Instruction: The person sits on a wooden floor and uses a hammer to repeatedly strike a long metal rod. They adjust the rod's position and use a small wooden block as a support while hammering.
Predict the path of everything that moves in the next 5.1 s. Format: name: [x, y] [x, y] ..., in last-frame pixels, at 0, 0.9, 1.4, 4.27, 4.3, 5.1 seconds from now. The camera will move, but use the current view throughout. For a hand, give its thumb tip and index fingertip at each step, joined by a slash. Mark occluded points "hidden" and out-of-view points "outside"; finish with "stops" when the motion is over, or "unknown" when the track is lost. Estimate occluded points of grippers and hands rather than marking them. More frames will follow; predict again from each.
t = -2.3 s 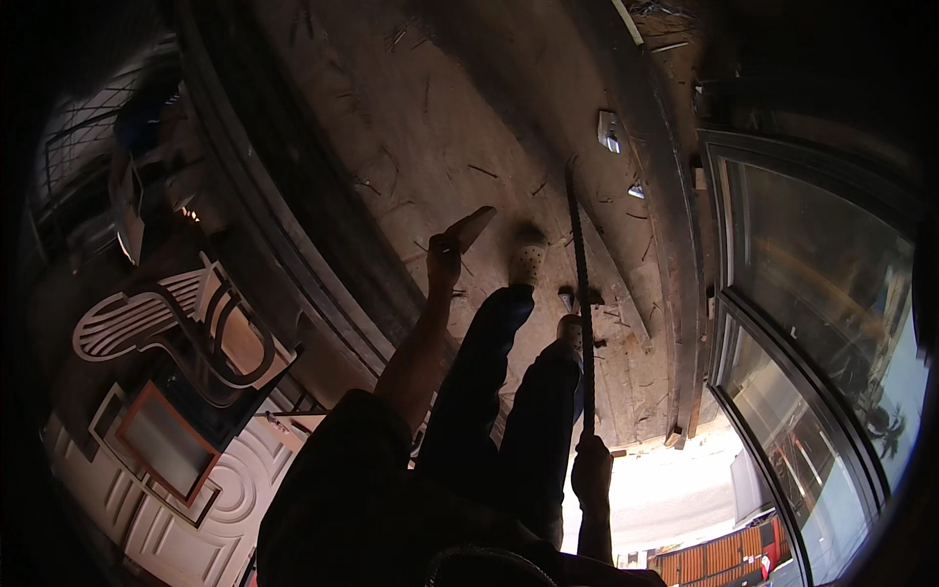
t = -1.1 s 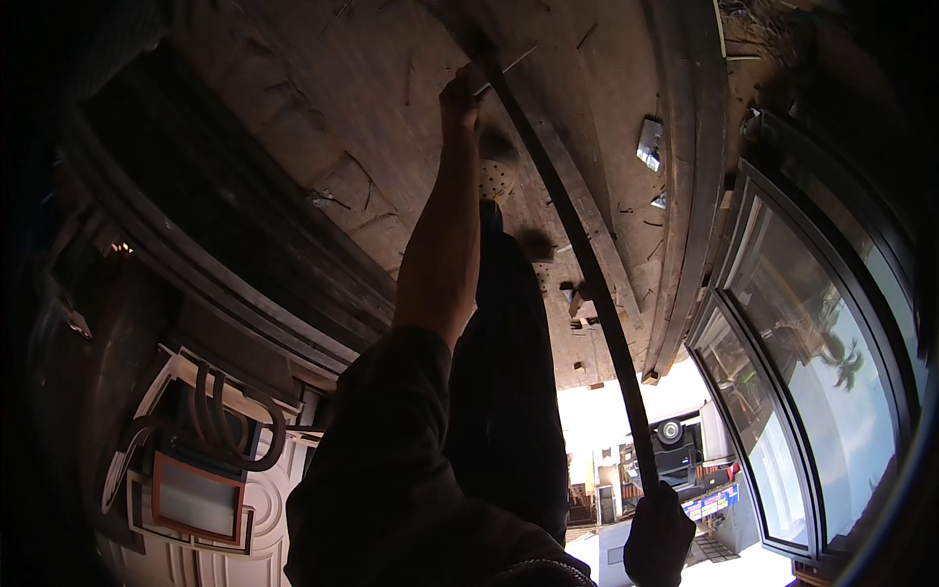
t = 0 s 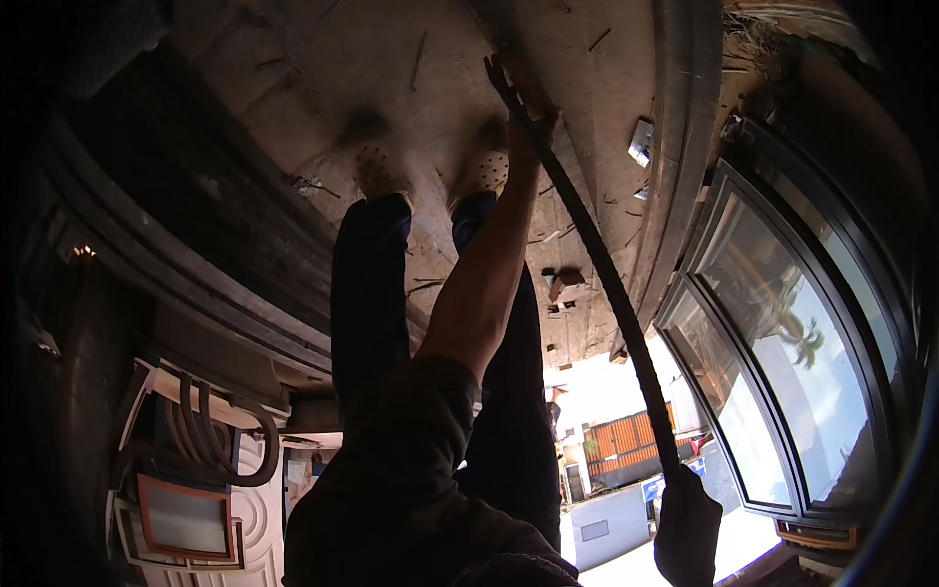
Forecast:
long ribbed metal crowbar: [607, 271] [648, 240] [599, 220] [505, 306] [498, 302] [517, 348]
small wooden block: [521, 76] [498, 76] [516, 81] [516, 81] [516, 81] [177, 127]
left hand: [561, 112]/[521, 87] [542, 101]/[505, 85] [480, 148]/[457, 146] [463, 113]/[423, 98] [466, 105]/[420, 86] [252, 132]/[249, 132]
right hand: [673, 488]/[676, 470] [719, 492]/[725, 471] [648, 382]/[652, 377] [515, 439]/[514, 437] [514, 441]/[512, 440] [525, 456]/[531, 455]

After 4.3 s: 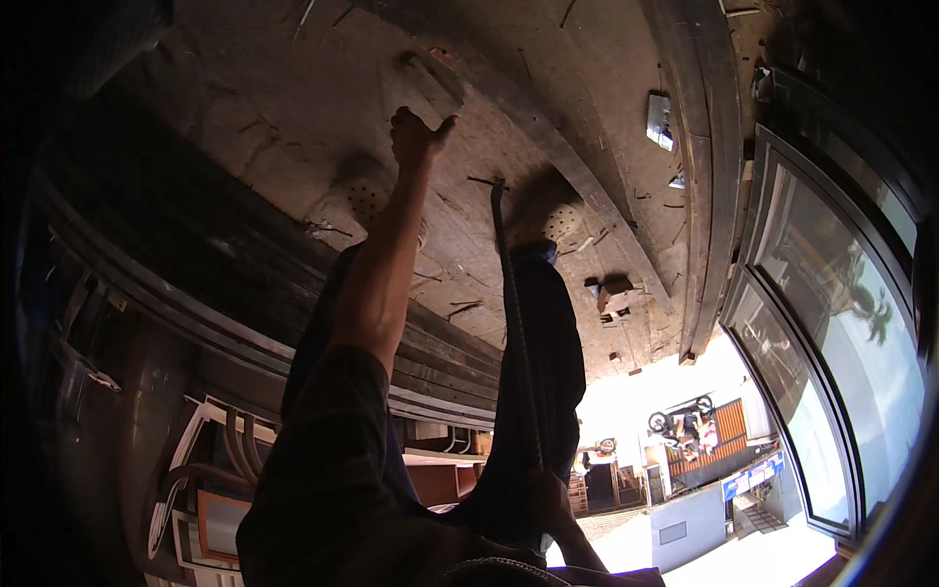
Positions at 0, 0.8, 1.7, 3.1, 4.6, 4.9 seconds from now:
long ribbed metal crowbar: [518, 330] [424, 494] hidden hidden hidden hidden
small wooden block: [434, 82] [151, 219] outside outside outside outside
left hand: [454, 120]/[403, 110] [233, 196]/[236, 193] outside outside outside unknown
right hand: [531, 480]/[532, 478] [515, 510]/[528, 506] outside unknown

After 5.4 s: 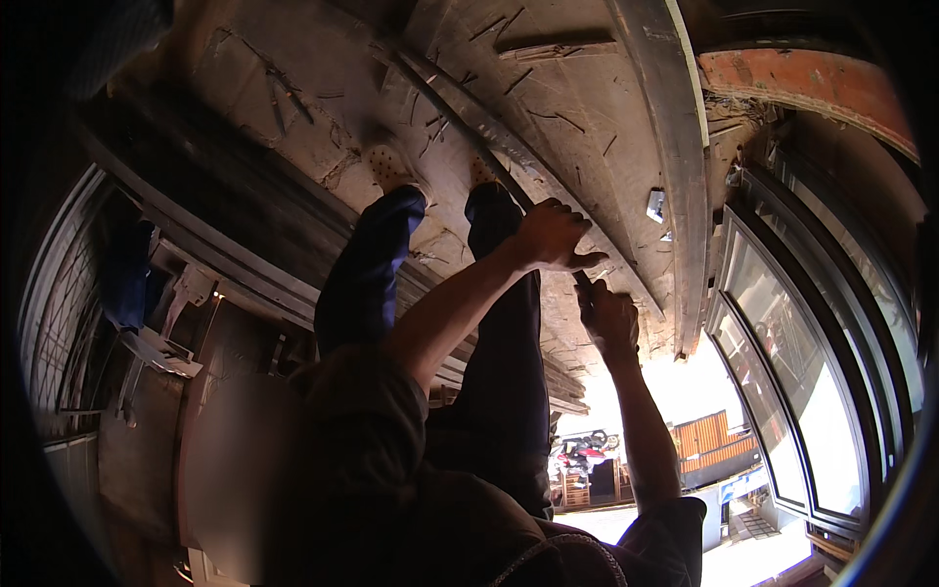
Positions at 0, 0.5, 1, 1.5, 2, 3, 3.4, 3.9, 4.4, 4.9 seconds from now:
left hand: [599, 262]/[572, 236] [595, 247]/[568, 233] [573, 248]/[551, 239] [587, 241]/[581, 200] [579, 230]/[577, 184] [542, 258]/[548, 241] [550, 314]/[568, 301] [536, 330]/[554, 318] [528, 319]/[539, 308] [480, 267]/[480, 232]
right hand: [579, 290]/[596, 299] [602, 317]/[619, 326] [575, 296]/[592, 305] [583, 281]/[610, 253] [568, 261]/[596, 227] [589, 287]/[572, 269] [601, 344]/[573, 311] [572, 356]/[558, 323] [591, 357]/[555, 329] [601, 350]/[555, 325]

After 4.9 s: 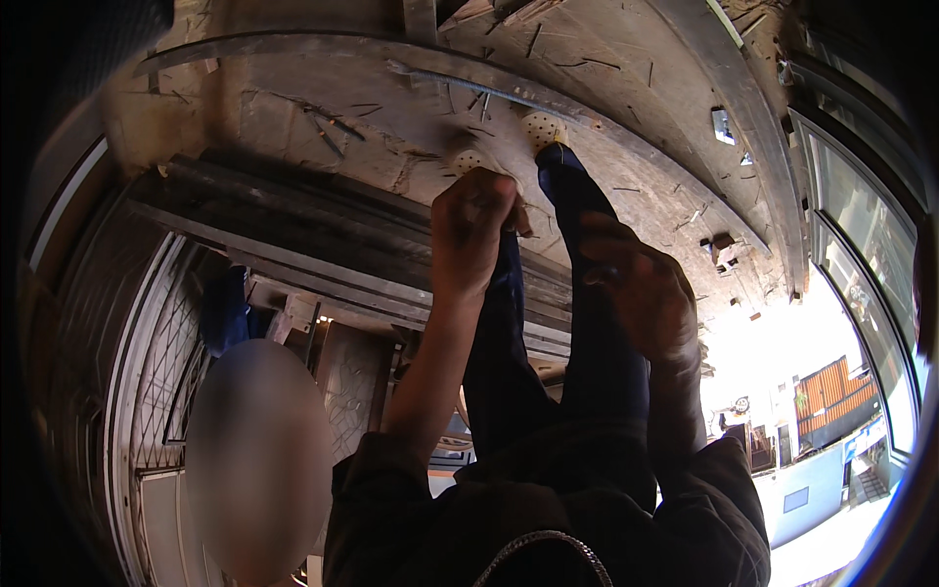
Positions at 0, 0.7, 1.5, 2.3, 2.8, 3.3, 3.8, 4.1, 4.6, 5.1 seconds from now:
long ribbed metal crowbar: [514, 97] [514, 97] [397, 222] [264, 295] [617, 193] [613, 201] [560, 161] [554, 162] [517, 152] [291, 114]
small wooden block: [467, 13] [467, 13] [467, 13] [467, 13] [485, 8] [492, 9] [282, 48] [300, 43] [287, 47] [300, 44]
left hand: [510, 202]/[507, 172] [426, 334]/[399, 307] [350, 319]/[357, 255] [208, 292]/[232, 285] [489, 15]/[469, 8] [486, 15]/outside [267, 63]/[246, 41] [310, 59]/[310, 42] [303, 57]/[305, 38] [269, 84]/[291, 89]
right hand: [661, 262]/[605, 245] [543, 102]/[526, 102] [490, 173]/[480, 188] [462, 314]/[482, 284] [606, 310]/[596, 338] [604, 315]/[604, 325] [586, 244]/[575, 252] [578, 244]/[573, 250] [552, 325]/[548, 337] [307, 345]/[317, 312]

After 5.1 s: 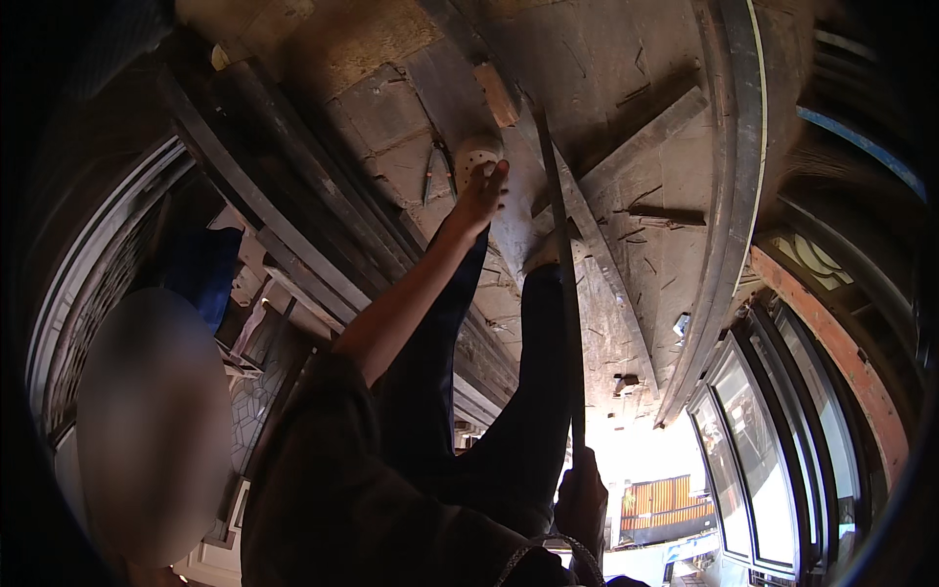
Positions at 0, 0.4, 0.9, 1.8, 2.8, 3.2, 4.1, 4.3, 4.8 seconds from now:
long ribbed metal crowbar: [568, 279] [523, 267] [510, 261] [554, 255] [558, 257] [540, 317] [523, 337] [523, 342] [531, 339]
small wooden block: [496, 94] [496, 94] [496, 94] [496, 94] [496, 94] [496, 94] [471, 68] [466, 63] [448, 46]
left hand: [509, 165]/[492, 161] [520, 196]/[524, 192] [511, 167]/[517, 162] [560, 247]/[562, 257] [578, 270]/[578, 281] [545, 337]/[543, 352] [585, 61]/[589, 35] [588, 72]/[580, 56] [467, 62]/[434, 69]
right hand: [570, 474]/[573, 456] [525, 456]/[540, 422] [500, 455]/[525, 408] [582, 373]/[592, 384] [575, 365]/[580, 368] [521, 447]/[521, 454] [508, 438]/[510, 450] [507, 444]/[508, 456] [517, 454]/[520, 465]

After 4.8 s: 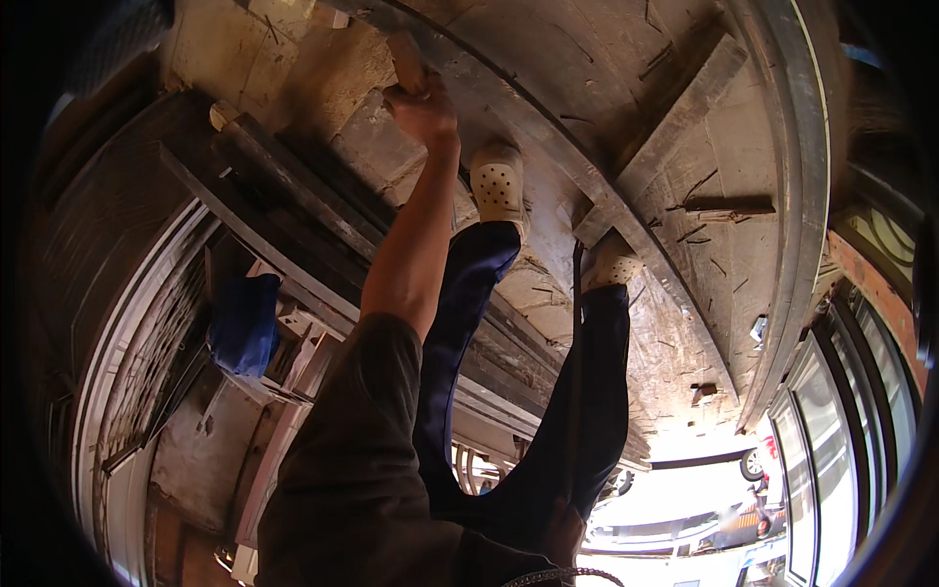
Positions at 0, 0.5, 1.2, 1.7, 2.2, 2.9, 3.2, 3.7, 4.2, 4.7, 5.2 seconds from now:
long ribbed metal crowbar: [577, 374] [581, 374] [533, 363] [597, 336] [579, 361] [575, 238] [571, 223] [565, 200] [547, 220] [535, 186] [535, 169]
small wooden block: [406, 62] [399, 38] [385, 38] [398, 29] [388, 44] [395, 49] [398, 50] [403, 53] [382, 60] [378, 9] [378, 9]
left hand: [437, 72]/[405, 90] [429, 33]/[393, 62] [471, 253]/[513, 262] [440, 35]/[396, 58] [385, 35]/[379, 37] [390, 31]/[391, 33] [386, 23]/[393, 32] [377, 34]/[388, 34] [358, 29]/[372, 37] [352, 32]/[356, 41] [611, 235]/[598, 196]
right hand: [553, 504]/[558, 515] [558, 508]/[562, 520] [567, 545]/[574, 557] [566, 546]/[571, 560] [560, 561]/[563, 575] [594, 526]/[598, 548] [611, 522]/[615, 542] [638, 442]/[640, 450] [636, 422]/[648, 435] [634, 333]/[646, 344] [623, 297]/[646, 295]

